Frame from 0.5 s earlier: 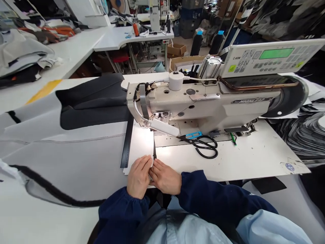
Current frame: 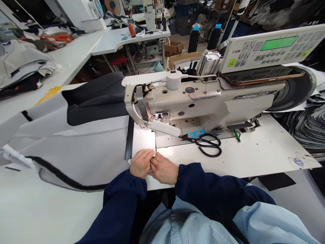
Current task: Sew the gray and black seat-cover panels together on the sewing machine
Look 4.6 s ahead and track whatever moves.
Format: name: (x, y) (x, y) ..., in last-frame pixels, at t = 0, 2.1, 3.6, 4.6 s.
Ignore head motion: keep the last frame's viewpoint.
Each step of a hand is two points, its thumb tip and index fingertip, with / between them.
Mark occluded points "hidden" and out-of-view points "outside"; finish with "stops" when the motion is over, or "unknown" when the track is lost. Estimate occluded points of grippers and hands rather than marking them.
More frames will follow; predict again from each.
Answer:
gray and black seat cover: (84, 136) (71, 136) (63, 138) (74, 126)
small black strap loop: hidden hidden (151, 180) (152, 139)
left hand: (148, 155)/(155, 153) (149, 150)/(155, 149) (154, 169)/(156, 182) (146, 137)/(147, 140)
right hand: (147, 173)/(148, 162) (173, 137)/(172, 140) (156, 171)/(157, 174) (148, 152)/(152, 148)

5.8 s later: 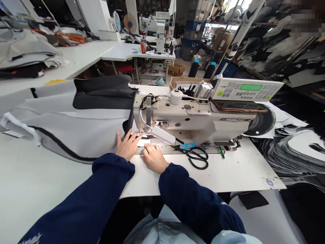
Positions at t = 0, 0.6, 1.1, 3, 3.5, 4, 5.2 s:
gray and black seat cover: (86, 119) (76, 117) (68, 116) (44, 166) (49, 182) (54, 198) (69, 200)
left hand: (135, 143)/(142, 135) (135, 137)/(141, 129) (128, 130)/(126, 118) (121, 129)/(123, 120) unknown
right hand: (141, 155)/(143, 152) (142, 155)/(142, 151) (167, 145)/(164, 144) (102, 222)/(103, 190) unknown

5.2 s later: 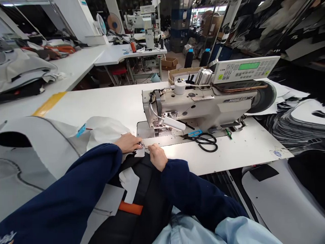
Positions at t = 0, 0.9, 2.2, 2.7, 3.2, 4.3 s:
gray and black seat cover: (102, 193) (109, 195) (108, 196) (121, 183) (130, 178) (134, 172)
left hand: (142, 147)/(137, 146) (143, 145)/(143, 145) (140, 144)/(138, 143) (149, 135)/(145, 136) (154, 130)/(153, 130) (156, 134)/(156, 133)
right hand: (151, 149)/(147, 148) (138, 158)/(142, 151) (146, 155)/(145, 148) (156, 144)/(155, 142) (160, 139)/(159, 137) (162, 139)/(160, 137)

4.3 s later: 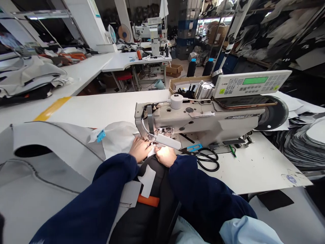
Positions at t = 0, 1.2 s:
left hand: (152, 146)/(153, 145) (150, 153)/(152, 155)

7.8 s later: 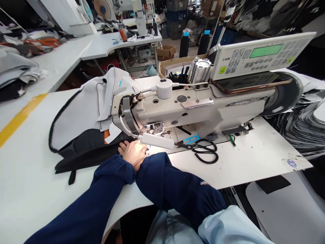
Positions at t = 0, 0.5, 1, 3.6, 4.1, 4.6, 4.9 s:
gray and black seat cover: hidden (93, 120) (85, 126) hidden outside outside outside
curved black and gray fabric strip: hidden hidden hidden outside (125, 219) (108, 189) (100, 176)

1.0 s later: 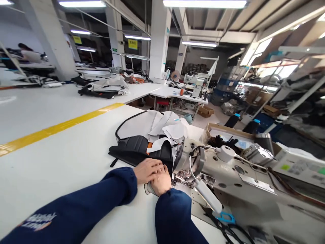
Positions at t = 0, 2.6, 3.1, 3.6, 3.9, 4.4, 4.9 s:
gray and black seat cover: (145, 139) hidden (68, 211) (38, 243) (53, 206) (72, 198) (76, 200)
curved black and gray fabric strip: hidden hidden outside (136, 206) (134, 187) (131, 165) (139, 167)

